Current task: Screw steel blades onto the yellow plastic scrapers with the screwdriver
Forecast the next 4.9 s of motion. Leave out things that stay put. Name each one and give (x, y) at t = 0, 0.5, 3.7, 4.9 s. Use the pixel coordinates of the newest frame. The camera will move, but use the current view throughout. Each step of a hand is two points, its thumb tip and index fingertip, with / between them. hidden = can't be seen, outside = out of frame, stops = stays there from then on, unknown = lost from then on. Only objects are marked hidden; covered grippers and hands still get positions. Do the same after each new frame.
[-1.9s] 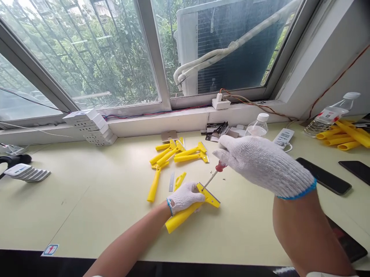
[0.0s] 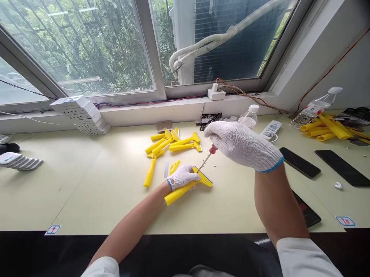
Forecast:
red-handled screwdriver: (212, 151) (211, 148) (230, 159) (225, 158)
steel scraper blade: (205, 175) (200, 169) (201, 167) (206, 163)
left hand: (200, 179)/(198, 178) (197, 174)/(194, 173) (199, 173)/(197, 170) (204, 171)/(203, 167)
right hand: (213, 138)/(207, 138) (200, 128)/(209, 139) (221, 152)/(224, 151) (213, 144)/(218, 144)

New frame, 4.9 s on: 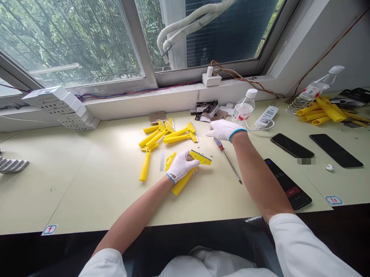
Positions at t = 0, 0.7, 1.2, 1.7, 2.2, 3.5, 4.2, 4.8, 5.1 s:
red-handled screwdriver: (224, 152) (224, 152) (224, 152) (224, 152) (224, 152) (224, 152) (224, 138) (221, 141) (217, 150)
yellow plastic scraper: (187, 175) (182, 180) (182, 181) (180, 181) stops
steel scraper blade: (202, 155) hidden hidden hidden hidden (192, 159) (188, 155) (183, 153) (183, 154)
left hand: (200, 162)/(199, 159) (197, 167)/(194, 168) (198, 172)/(197, 170) unknown
right hand: (209, 134)/(213, 134) (193, 161)/(192, 164) (193, 164)/(190, 164) (194, 161)/(192, 163) (191, 164)/(191, 164) (208, 151)/(204, 149) (228, 128)/(229, 125) (228, 137)/(237, 130) (220, 150)/(231, 141)

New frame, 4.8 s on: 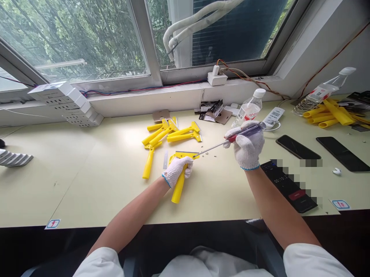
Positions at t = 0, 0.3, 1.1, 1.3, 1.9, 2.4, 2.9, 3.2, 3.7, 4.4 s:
red-handled screwdriver: (230, 140) (227, 149) (205, 137) (202, 141) (214, 127) (213, 122) (216, 128) (212, 130) (209, 133) (209, 140)
right hand: (235, 137)/(244, 130) (227, 149)/(240, 140) (200, 112)/(214, 125) (196, 120)/(208, 128) (219, 98)/(226, 110) (227, 92)/(235, 108) (223, 96)/(232, 110) (217, 101)/(225, 113) (211, 106)/(222, 118) (212, 124)/(220, 129)

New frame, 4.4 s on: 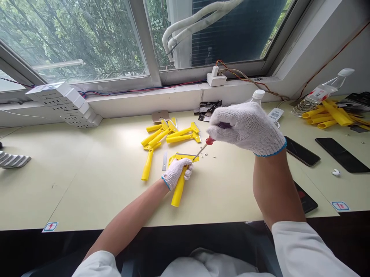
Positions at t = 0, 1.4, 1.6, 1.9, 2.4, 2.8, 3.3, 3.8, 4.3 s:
red-handled screwdriver: (209, 142) hidden (214, 141) (214, 140) (214, 138) (217, 137) (213, 139) stops

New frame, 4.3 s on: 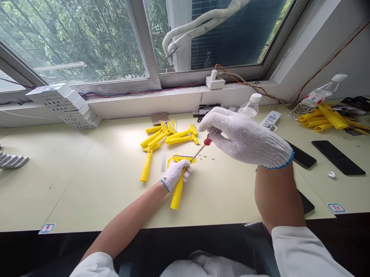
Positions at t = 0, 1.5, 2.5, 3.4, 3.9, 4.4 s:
red-handled screwdriver: hidden (230, 136) (223, 163) (222, 171) stops
yellow plastic scraper: (180, 182) (180, 182) (187, 174) (187, 181) (188, 186) (187, 185)
steel scraper blade: (184, 156) (186, 156) (210, 157) (211, 143) (169, 154) (164, 164)
yellow plastic clamp plate: hidden hidden (191, 151) (191, 155) (198, 162) (195, 159)
left hand: (190, 163)/(188, 171) (192, 163)/(188, 169) (199, 160)/(198, 165) (198, 165)/(198, 171) (201, 171)/(200, 179) (202, 170)/(200, 178)
right hand: (215, 132)/(202, 133) (230, 112)/(224, 108) (213, 143)/(211, 142) (206, 143)/(211, 147) (162, 151)/(167, 151) unknown

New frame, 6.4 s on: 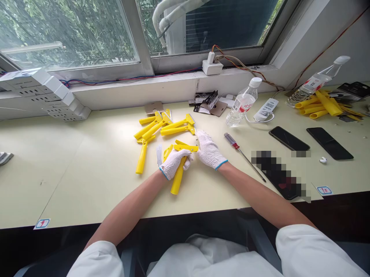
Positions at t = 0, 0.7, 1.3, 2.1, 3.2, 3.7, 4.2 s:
yellow plastic scraper: (180, 169) (179, 170) (179, 171) (178, 171) (184, 178) (185, 175) (185, 175)
yellow plastic clamp plate: (183, 143) (185, 144) (185, 145) (185, 145) (190, 139) (155, 159) (155, 159)
left hand: (191, 152)/(191, 159) (190, 153)/(192, 158) (190, 154)/(192, 159) (191, 156)/(192, 164) (197, 161)/(198, 170) (195, 157)/(195, 159) (199, 156)/(198, 160)
right hand: (190, 148)/(191, 139) (195, 147)/(197, 157) (195, 148)/(194, 156) (195, 146)/(191, 151) (197, 148)/(203, 151) (188, 136)/(185, 139) (196, 154)/(196, 154)

